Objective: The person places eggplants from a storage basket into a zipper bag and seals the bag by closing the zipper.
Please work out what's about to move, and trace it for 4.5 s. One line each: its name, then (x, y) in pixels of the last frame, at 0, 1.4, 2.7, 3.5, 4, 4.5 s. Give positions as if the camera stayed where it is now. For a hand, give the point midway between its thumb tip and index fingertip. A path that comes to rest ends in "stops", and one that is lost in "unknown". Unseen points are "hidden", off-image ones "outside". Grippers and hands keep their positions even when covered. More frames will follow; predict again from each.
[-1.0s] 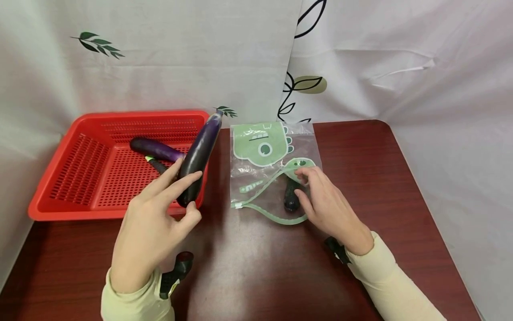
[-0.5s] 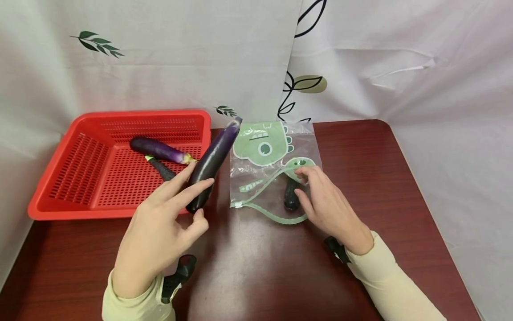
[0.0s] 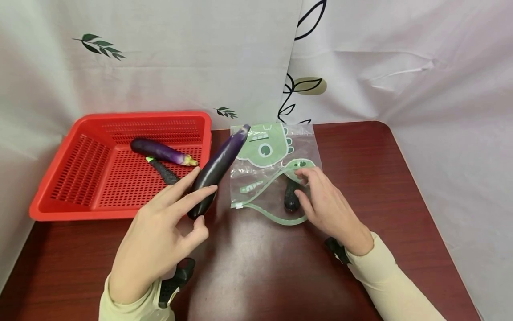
long glossy purple eggplant: (219, 170) (240, 201) (250, 210) (255, 205) (257, 205) (261, 203)
left hand: (200, 205) (215, 236) (233, 239) (243, 231) (247, 229) (251, 228)

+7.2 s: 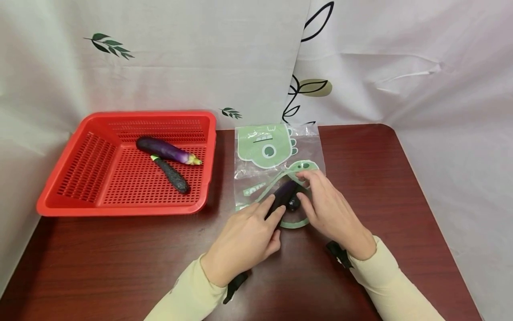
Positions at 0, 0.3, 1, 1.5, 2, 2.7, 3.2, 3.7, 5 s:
long glossy purple eggplant: (281, 197) (283, 196) (285, 193) (285, 192) (287, 191) (289, 189) stops
left hand: (277, 220) (278, 218) (282, 215) (282, 214) (283, 213) (284, 205) (286, 201) (287, 200) (288, 208)

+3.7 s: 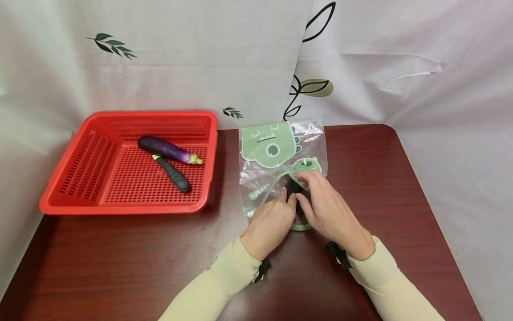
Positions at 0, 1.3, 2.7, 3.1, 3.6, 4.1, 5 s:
left hand: (288, 200) (289, 207) (279, 205) (265, 195) (246, 181) (230, 172) (196, 163)

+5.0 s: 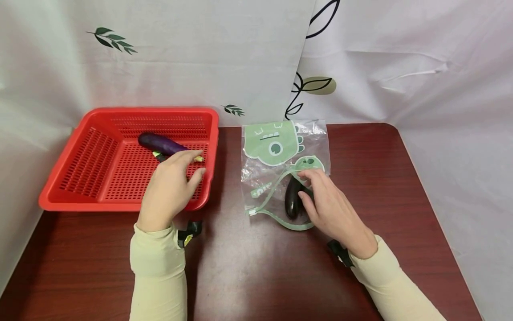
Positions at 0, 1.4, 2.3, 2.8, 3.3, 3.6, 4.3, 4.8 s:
small dark eggplant with bright green stem: (163, 160) (163, 160) (171, 169) stops
left hand: (196, 161) (183, 168) (182, 174) (179, 178) (182, 179) (185, 182) (184, 181) (181, 176)

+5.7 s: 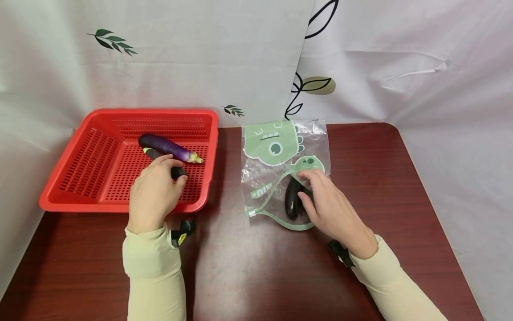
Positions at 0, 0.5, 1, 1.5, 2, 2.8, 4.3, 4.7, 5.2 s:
small dark eggplant with bright green stem: (165, 163) (165, 160) (171, 158) (177, 157) (188, 158) (206, 161) (241, 181) (249, 186) (262, 195)
left hand: (175, 171) (176, 171) (179, 172) (185, 175) (195, 180) (213, 189) (243, 219) (251, 224) (260, 236)

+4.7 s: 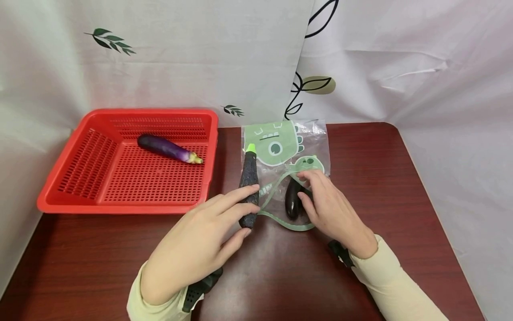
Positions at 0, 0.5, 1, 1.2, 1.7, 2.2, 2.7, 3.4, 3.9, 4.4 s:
small dark eggplant with bright green stem: (249, 186) (263, 196) (268, 203) (271, 206) (275, 215) (278, 220) (277, 219) (278, 213) (280, 204) (285, 196)
left hand: (251, 225) (261, 237) (265, 244) (266, 248) (269, 258) (272, 262) (272, 257) (276, 246) (280, 235) (287, 230)

